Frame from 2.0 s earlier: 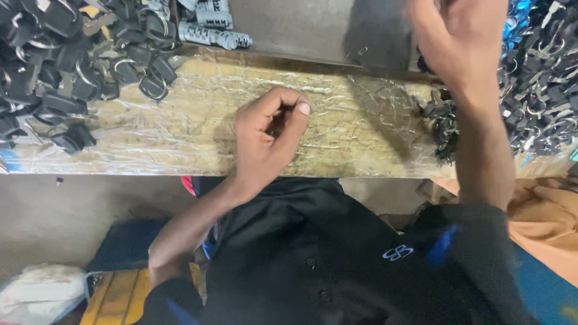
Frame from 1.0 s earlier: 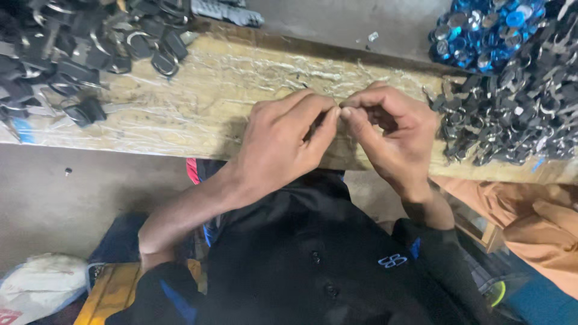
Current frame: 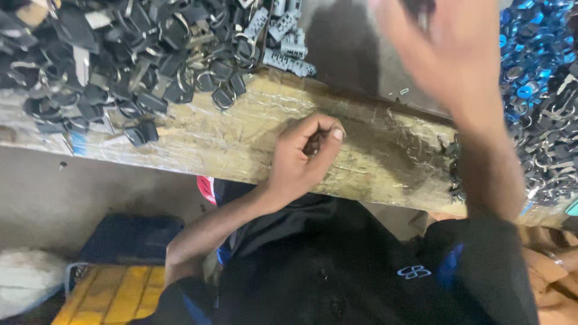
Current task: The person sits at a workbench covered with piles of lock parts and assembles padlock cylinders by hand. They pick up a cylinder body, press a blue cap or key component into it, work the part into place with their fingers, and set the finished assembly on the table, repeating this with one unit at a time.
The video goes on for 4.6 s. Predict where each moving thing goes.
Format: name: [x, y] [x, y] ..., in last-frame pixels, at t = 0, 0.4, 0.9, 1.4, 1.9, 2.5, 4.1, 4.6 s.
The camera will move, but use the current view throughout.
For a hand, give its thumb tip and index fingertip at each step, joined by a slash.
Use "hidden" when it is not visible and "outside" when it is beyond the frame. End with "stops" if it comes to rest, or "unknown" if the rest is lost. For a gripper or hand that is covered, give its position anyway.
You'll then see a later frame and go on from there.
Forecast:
grey lock cylinder: hidden hidden hidden hidden hidden [390, 173] [376, 165] [378, 167]
tiny metal lock insert: [361, 154] [360, 157] [359, 164] [358, 143] [334, 120] [375, 173] [379, 160] hidden
left hand: [343, 133]/[340, 138] [352, 156]/[359, 155] [347, 159]/[354, 155] [353, 141]/[359, 142] [328, 122]/[329, 122] [366, 168]/[373, 181] [376, 163]/[368, 162] [377, 164]/[368, 166]
right hand: [390, 8]/[403, 18] [359, 160]/[367, 161] [365, 166]/[374, 168] [364, 145]/[368, 141] [363, 7]/[369, 19] [393, 176]/[404, 167] [377, 171]/[390, 164] [369, 173]/[384, 165]

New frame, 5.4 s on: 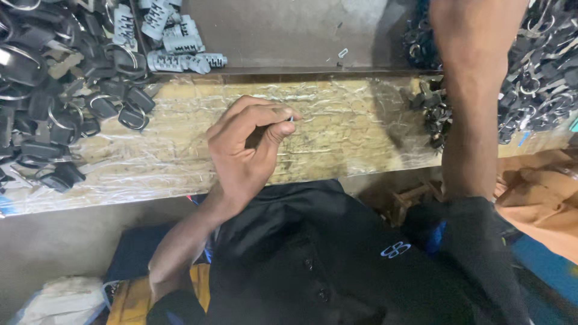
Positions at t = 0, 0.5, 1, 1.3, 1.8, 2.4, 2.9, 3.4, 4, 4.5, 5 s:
grey lock cylinder: [292, 118] [293, 124] [286, 124] [296, 176] [310, 149] [277, 134] [279, 127] [284, 127] [279, 124] [266, 136] [294, 136]
blue metal cap: hidden hidden [321, 100] [301, 177] [309, 147] [278, 134] [280, 126] [284, 126] [282, 123] [273, 136] [301, 135]
bunch of black keys: hidden hidden hidden hidden hidden [440, 132] [457, 123] [474, 141] [372, 140] [373, 131] [373, 131]
left hand: [289, 121]/[285, 116] [293, 126]/[286, 124] [290, 131]/[283, 124] [305, 172]/[299, 159] [316, 141]/[314, 135] [289, 132]/[278, 124] [287, 126]/[281, 119] [294, 126]/[286, 114] [284, 124]/[285, 119] [278, 135]/[276, 124] [305, 136]/[303, 126]

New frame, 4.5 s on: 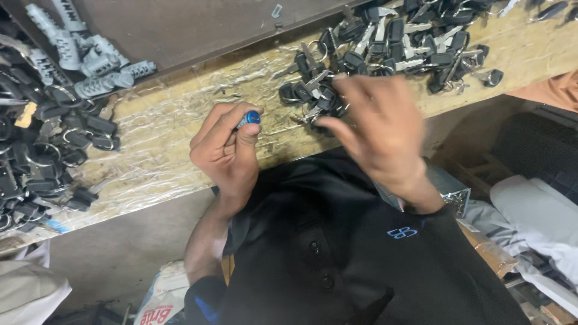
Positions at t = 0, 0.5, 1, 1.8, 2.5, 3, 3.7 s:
grey lock cylinder: [245, 120] [269, 115] [263, 131] [184, 130] [268, 95] [246, 104] [246, 104]
blue metal cap: [253, 117] [277, 111] [266, 128] hidden hidden [255, 108] [255, 108]
pair of black keys on a ring: hidden [414, 97] [296, 137] [193, 127] [300, 103] [284, 109] [284, 109]
left hand: [256, 116]/[254, 104] [280, 111]/[278, 100] [265, 127]/[266, 115] [186, 136]/[183, 122] [290, 112]/[302, 93] [249, 103]/[247, 90] [259, 95]/[263, 89]
right hand: [328, 116]/[345, 84] [423, 101]/[420, 68] [301, 126]/[307, 116] [244, 128]/[228, 95] outside unknown

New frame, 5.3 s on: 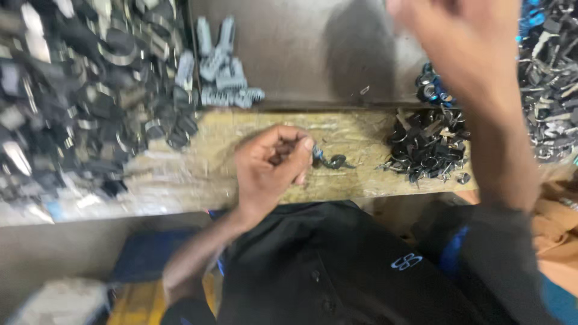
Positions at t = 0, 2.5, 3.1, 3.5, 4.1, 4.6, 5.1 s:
tiny metal lock insert: hidden hidden [334, 143] [325, 146] [319, 147] [303, 141] [289, 139]
left hand: [311, 146]/[314, 143] [303, 128]/[303, 129] [325, 141]/[334, 136] [315, 143]/[323, 138] [310, 146]/[312, 141] [300, 143]/[307, 138] [283, 139]/[283, 139]

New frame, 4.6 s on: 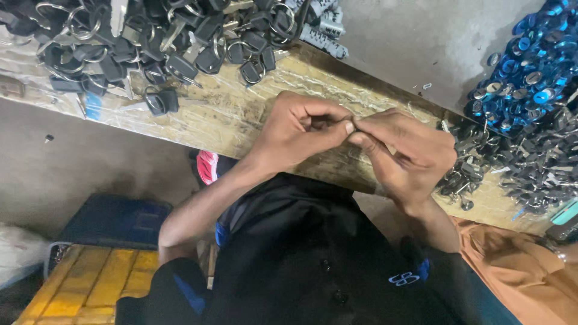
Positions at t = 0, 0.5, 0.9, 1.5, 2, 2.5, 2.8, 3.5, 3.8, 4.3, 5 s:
grey lock cylinder: hidden hidden hidden hidden [391, 156] [381, 162] [384, 166] [340, 141] [337, 136] [338, 136] [340, 128]
blue metal cap: hidden hidden hidden hidden hidden hidden hidden hidden hidden [484, 56] [438, 23]
tiny metal lock insert: [353, 125] [336, 121] [333, 117] [331, 114] [389, 152] [385, 160] hidden hidden hidden hidden hidden
grey lock cylinder: hidden [356, 10] [405, 33] [411, 36] stops
left hand: [348, 127]/[355, 124] [331, 119]/[330, 119] [328, 116]/[327, 118] [326, 114]/[326, 116] [383, 148]/[390, 159] [382, 161]/[378, 164] [381, 162]/[371, 161] [337, 140]/[339, 133] [336, 142]/[334, 133] [338, 140]/[336, 132] [340, 131]/[338, 124]
right hand: [357, 128]/[361, 115] [340, 65]/[340, 38] [420, 65]/[419, 47] [415, 19]/[411, 7] [391, 161]/[404, 149] [376, 168]/[393, 158] [374, 170]/[396, 158] [468, 98]/[479, 88] [476, 71]/[484, 63] [486, 68]/[495, 63] [437, 35]/[450, 17]

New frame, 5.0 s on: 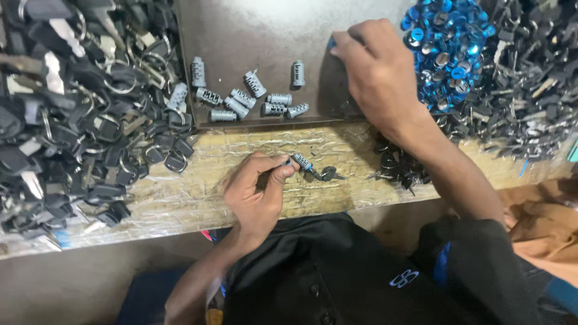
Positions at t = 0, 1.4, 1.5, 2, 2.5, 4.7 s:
grey lock cylinder: [287, 162] [288, 158] [302, 163] [314, 221] [312, 193] hidden
blue metal cap: [332, 42] [341, 76] [335, 138] [318, 221] [314, 191] hidden
left hand: [289, 165]/[284, 160] [289, 153]/[286, 147] [301, 167]/[297, 162] [318, 221]/[307, 210] [314, 191]/[313, 182] [300, 160]/[298, 170]
right hand: [338, 51]/[338, 35] [347, 95]/[354, 93] [338, 145]/[344, 142] [317, 224]/[323, 211] [323, 202]/[327, 185] outside

